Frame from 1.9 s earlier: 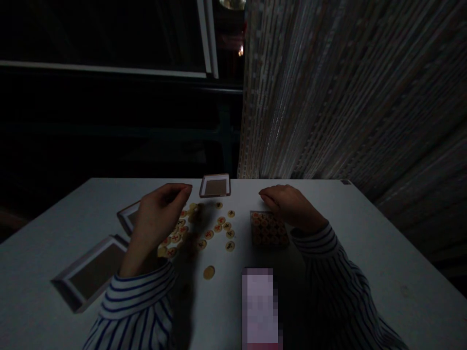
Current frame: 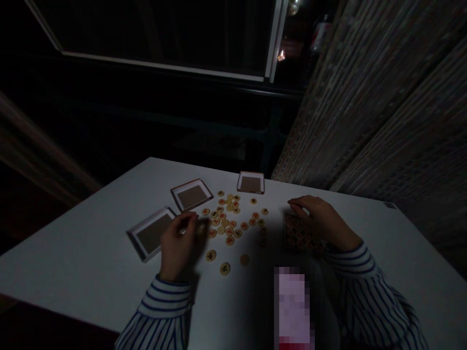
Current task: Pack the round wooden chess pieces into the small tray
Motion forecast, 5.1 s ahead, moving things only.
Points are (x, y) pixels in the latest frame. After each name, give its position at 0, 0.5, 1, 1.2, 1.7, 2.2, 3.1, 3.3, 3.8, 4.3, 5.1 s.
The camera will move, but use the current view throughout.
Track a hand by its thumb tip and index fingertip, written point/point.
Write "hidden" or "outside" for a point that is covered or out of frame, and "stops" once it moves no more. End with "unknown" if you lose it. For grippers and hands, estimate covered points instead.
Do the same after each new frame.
round wooden chess piece: hidden hidden hidden (217, 212) (217, 207) (228, 208) (257, 212) (263, 212) (277, 213) (290, 211) (296, 208)
left hand: (197, 219)/(196, 215) (213, 215)/(217, 214) (217, 215)/(218, 213) (217, 214)/(216, 214) (218, 209)/(219, 202) (233, 212)/(233, 203) (265, 215)/(261, 209) (271, 214)/(266, 211) (281, 208)/(278, 206) (293, 209)/(290, 205) (295, 206)/(292, 206)
right hand: (294, 208)/(288, 204) (241, 206)/(239, 209) (230, 210)/(227, 212) (232, 208)/(229, 210) (238, 205)/(236, 207) (254, 205)/(247, 203) (287, 207)/(279, 203) (293, 207)/(284, 203) (296, 209)/(288, 204) (299, 210)/(290, 203) (300, 213)/(293, 205)

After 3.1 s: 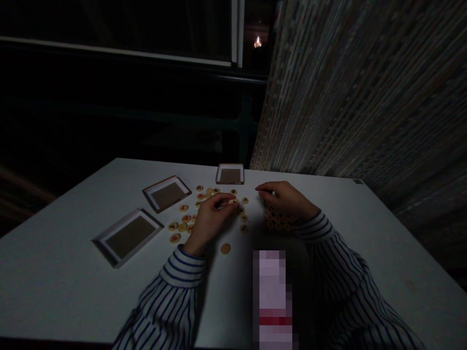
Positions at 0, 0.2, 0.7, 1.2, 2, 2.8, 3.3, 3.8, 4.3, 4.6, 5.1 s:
round wooden chess piece: (231, 202) (237, 201) (252, 201) (265, 197) (271, 194) (270, 195) hidden hidden hidden hidden hidden
left hand: (239, 204)/(236, 199) (244, 202)/(241, 200) (254, 195)/(253, 194) (267, 195)/(265, 191) (270, 192)/(268, 192) (267, 192)/(268, 192) (263, 201)/(264, 195) stops
right hand: (261, 194)/(254, 191) (266, 193)/(259, 190) (270, 195)/(263, 191) (273, 195)/(266, 190) (275, 198)/(269, 191) (276, 200)/(272, 195) (281, 204)/(278, 200) (279, 204)/(278, 203) stops

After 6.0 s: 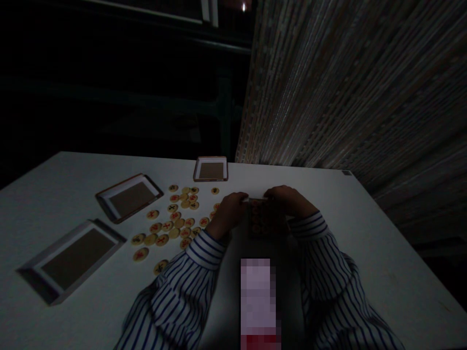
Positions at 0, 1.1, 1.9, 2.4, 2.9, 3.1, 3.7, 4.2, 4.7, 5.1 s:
round wooden chess piece: hidden hidden hidden hidden hidden hidden (264, 199) (256, 193) (228, 190) (208, 200)
left hand: (246, 203)/(249, 196) (219, 184)/(220, 178) (239, 202)/(243, 199) (239, 202)/(243, 198) (239, 201)/(243, 197) (240, 201)/(244, 197) (238, 201)/(241, 196) (246, 199)/(246, 194) (220, 192)/(220, 189) (191, 199)/(196, 196)
right hand: (270, 201)/(265, 197) (273, 185)/(268, 183) (266, 205)/(259, 202) (267, 206)/(260, 201) (265, 205)/(260, 203) (265, 205)/(260, 203) (269, 202)/(264, 198) (259, 198)/(253, 190) (230, 196)/(225, 187) (208, 204)/(209, 200)

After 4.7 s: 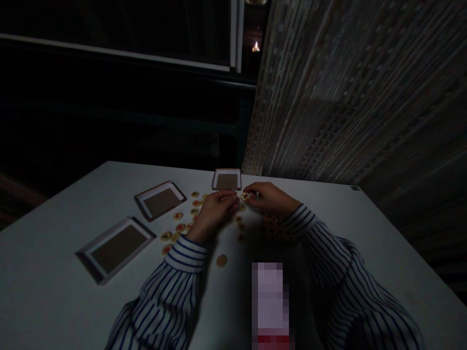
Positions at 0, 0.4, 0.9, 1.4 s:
round wooden chess piece: (246, 195) (226, 205) (242, 208) (242, 208)
left hand: (239, 197)/(238, 195) (213, 202)/(216, 201) (227, 210)/(230, 211) (256, 217)/(259, 216)
right hand: (247, 201)/(242, 193) (226, 209)/(226, 206) (253, 199)/(250, 197) (280, 218)/(274, 214)

